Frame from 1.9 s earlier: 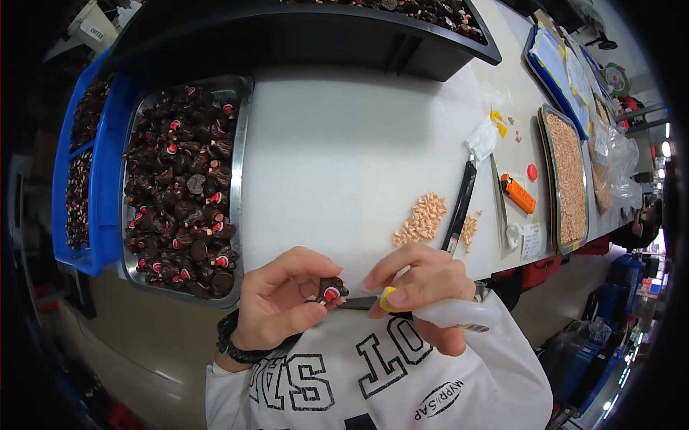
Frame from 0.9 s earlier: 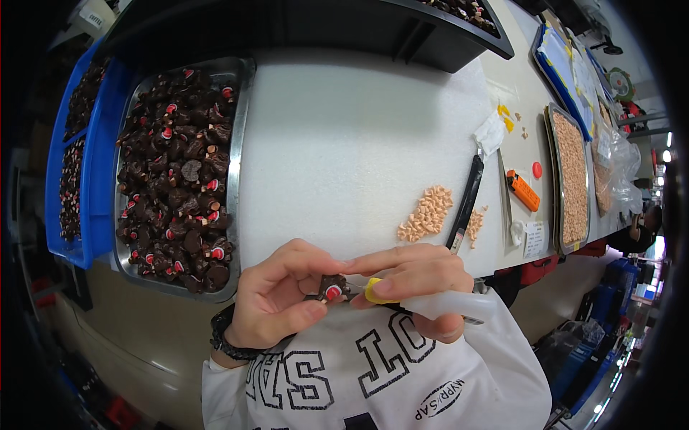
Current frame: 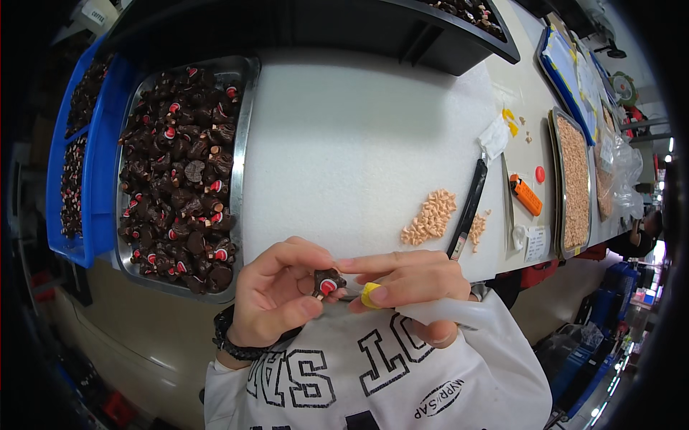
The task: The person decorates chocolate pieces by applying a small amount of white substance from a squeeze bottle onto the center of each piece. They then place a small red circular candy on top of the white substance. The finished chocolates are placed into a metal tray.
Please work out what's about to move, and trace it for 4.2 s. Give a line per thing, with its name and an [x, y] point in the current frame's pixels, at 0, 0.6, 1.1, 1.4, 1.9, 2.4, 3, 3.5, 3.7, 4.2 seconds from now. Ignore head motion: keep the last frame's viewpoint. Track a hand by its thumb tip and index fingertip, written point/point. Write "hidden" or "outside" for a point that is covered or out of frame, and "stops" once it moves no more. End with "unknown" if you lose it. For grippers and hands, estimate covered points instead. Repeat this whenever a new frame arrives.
small dark brown figurine with red and white spot: [327, 284] [329, 286] [312, 284] [320, 284] [326, 280] [332, 294] [328, 286] [332, 280] [336, 281] [335, 289]
white squeeze bottle with yellow cap: [428, 307] [441, 307] [581, 296] [542, 252] [534, 313] [436, 286] [569, 269] [563, 265] [538, 309] [530, 286]
crumpled white tissue wad: [519, 236] [519, 236] [519, 236] [518, 236] [475, 305] [372, 274] [545, 230] [541, 233] [489, 275] [500, 253]
left hand: [317, 306]/[325, 259] [317, 311]/[323, 265] [296, 297]/[298, 262] [304, 296]/[305, 267] [309, 290]/[309, 269] [321, 310]/[317, 281] [313, 297]/[308, 272] [317, 293]/[311, 267] [328, 297]/[316, 268] [329, 310]/[318, 278]
right hand: [451, 336]/[376, 293] [470, 338]/[395, 287] [559, 267]/[584, 262] [522, 239]/[539, 233] [471, 299]/[523, 298] [377, 279]/[408, 281] [542, 235]/[574, 240] [540, 236]/[558, 239] [486, 280]/[522, 280] [496, 257]/[528, 259]

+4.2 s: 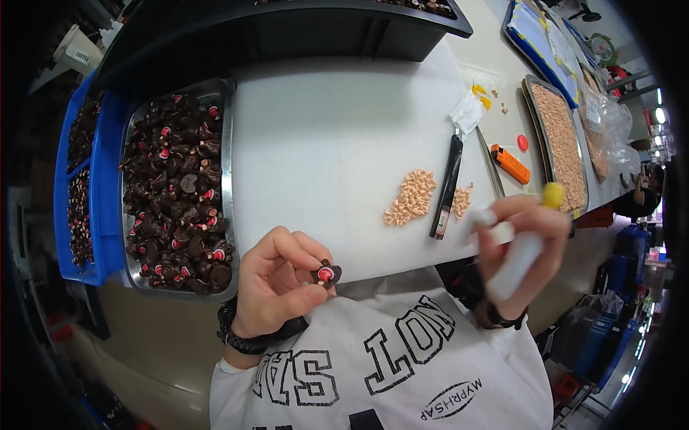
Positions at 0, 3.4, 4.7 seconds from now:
white squeeze bottle with yellow cap: [524, 250] hidden [402, 243]
crumpled white tissue wad: [488, 221] [513, 187] [513, 187]
left hand: [324, 296]/[311, 265] [317, 288]/[310, 246] [323, 304]/[315, 253]

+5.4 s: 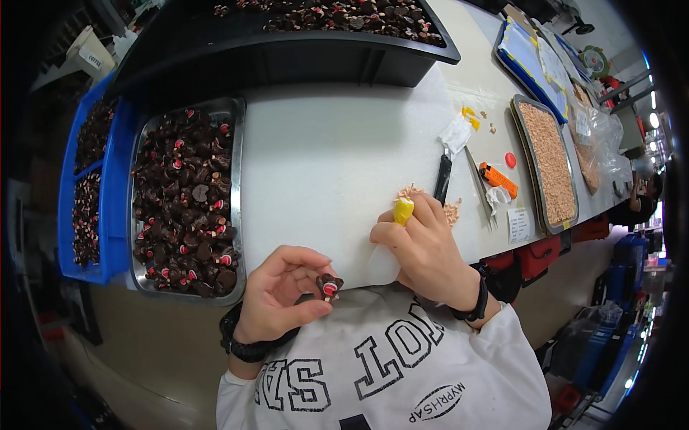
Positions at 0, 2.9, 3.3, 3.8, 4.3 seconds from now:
small dark brown figurine with red and white spot: [329, 287] [356, 273] [358, 274] [360, 283] [362, 285]
white squeeze bottle with yellow cap: [390, 245] [471, 212] [477, 214] [395, 293] [393, 286]
left hand: [329, 313]/[322, 261] [363, 285]/[352, 257] [366, 289]/[357, 256] [359, 306]/[374, 255] [357, 305]/[376, 253]
right hand: [391, 245]/[380, 234] [473, 218]/[465, 201] [477, 220]/[472, 204] [380, 287]/[377, 277] [377, 282]/[375, 268]

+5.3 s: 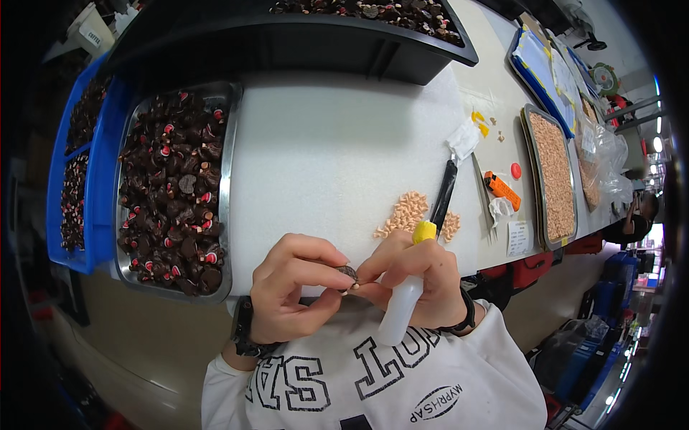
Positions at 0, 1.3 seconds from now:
small dark brown figurine with red and white spot: [346, 278] [323, 256]
white squeeze bottle with yellow cap: [406, 290] [405, 272]
left hand: [338, 286]/[346, 278] [331, 276]/[321, 241]
right hand: [358, 293]/[389, 279] [382, 262]/[390, 250]

